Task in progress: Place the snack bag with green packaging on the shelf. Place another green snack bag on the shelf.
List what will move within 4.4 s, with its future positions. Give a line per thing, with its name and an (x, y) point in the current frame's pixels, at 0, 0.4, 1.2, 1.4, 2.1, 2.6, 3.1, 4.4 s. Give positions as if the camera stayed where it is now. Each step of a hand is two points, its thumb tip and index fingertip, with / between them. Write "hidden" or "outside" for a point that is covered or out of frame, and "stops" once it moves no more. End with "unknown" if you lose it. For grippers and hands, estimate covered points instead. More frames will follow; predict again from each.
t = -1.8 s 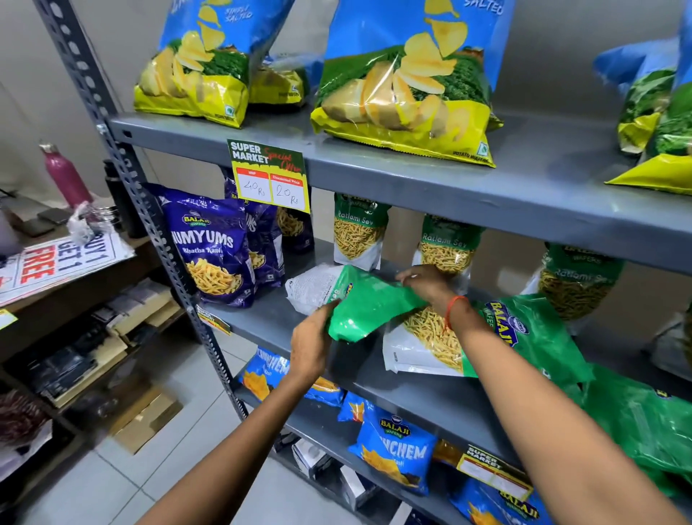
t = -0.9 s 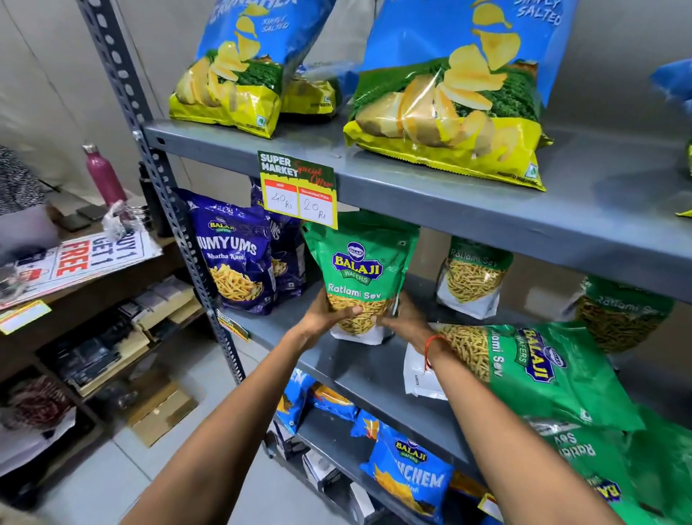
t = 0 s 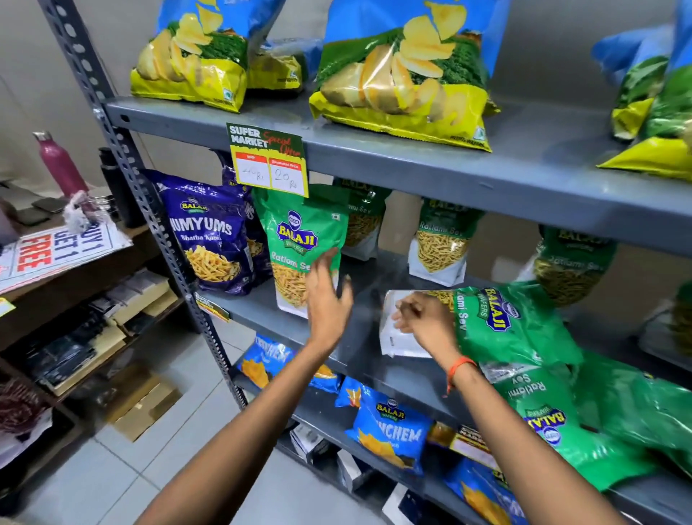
green Balaji Ratlami Sev bag: (479, 323) (471, 321) (424, 279) (421, 281) (411, 288) stops
green Balaji Ratlami Sev bag: (551, 417) (551, 417) (551, 417) (551, 417) (558, 407) (568, 405) (604, 334) (576, 332)
left hand: (344, 281)/(332, 255) (414, 302)/(393, 296) (399, 330)/(386, 296) (398, 334)/(377, 303) (472, 390)/(476, 364) (484, 382)/(503, 365) (505, 297)/(495, 294) (540, 410)/(532, 407)
right hand: (401, 305)/(394, 311) (413, 328)/(411, 331) (425, 342)/(444, 311) (420, 348)/(438, 318) (518, 348)/(520, 338) (574, 366)/(571, 381) (628, 340)/(616, 336) (626, 485)/(620, 436)

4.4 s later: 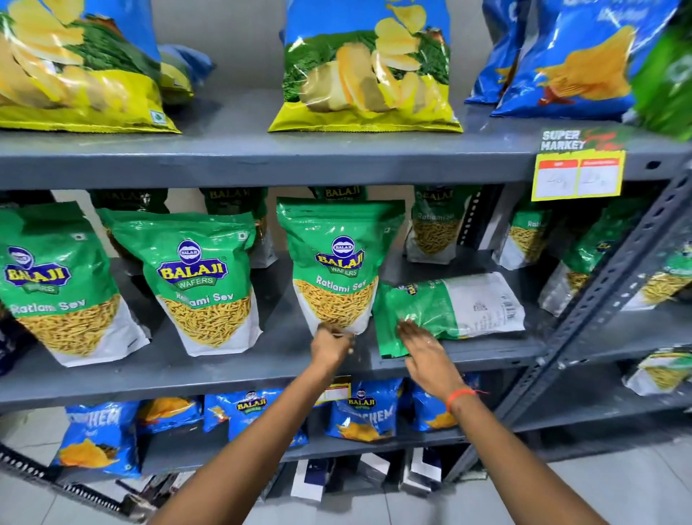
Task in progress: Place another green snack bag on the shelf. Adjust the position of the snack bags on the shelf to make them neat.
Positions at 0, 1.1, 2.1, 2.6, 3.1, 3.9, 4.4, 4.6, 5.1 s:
green Balaji Ratlami Sev bag: (198, 283) (198, 283) (198, 283) (198, 283) (198, 283) (198, 283) (215, 276) stops
green Balaji Ratlami Sev bag: (339, 265) (332, 267) (332, 267) (332, 267) (339, 268) (368, 269) stops
green Balaji Ratlami Sev bag: (450, 310) (453, 267) (484, 267) stops
left hand: (348, 335)/(343, 337) (436, 289)/(416, 261) (467, 289)/(449, 278) (412, 269)/(407, 269) (339, 306)/(313, 280) (236, 282)/(199, 282) (221, 320)/(188, 300) (216, 310)/(176, 306) (91, 321)/(51, 335)
right hand: (409, 357)/(400, 326) (493, 246)/(485, 247) (512, 274)/(503, 275) (476, 262)/(463, 269) (350, 297)/(363, 278) (259, 278)/(273, 275) (235, 334)/(254, 307) (231, 312)/(264, 290) (115, 324)/(132, 318)

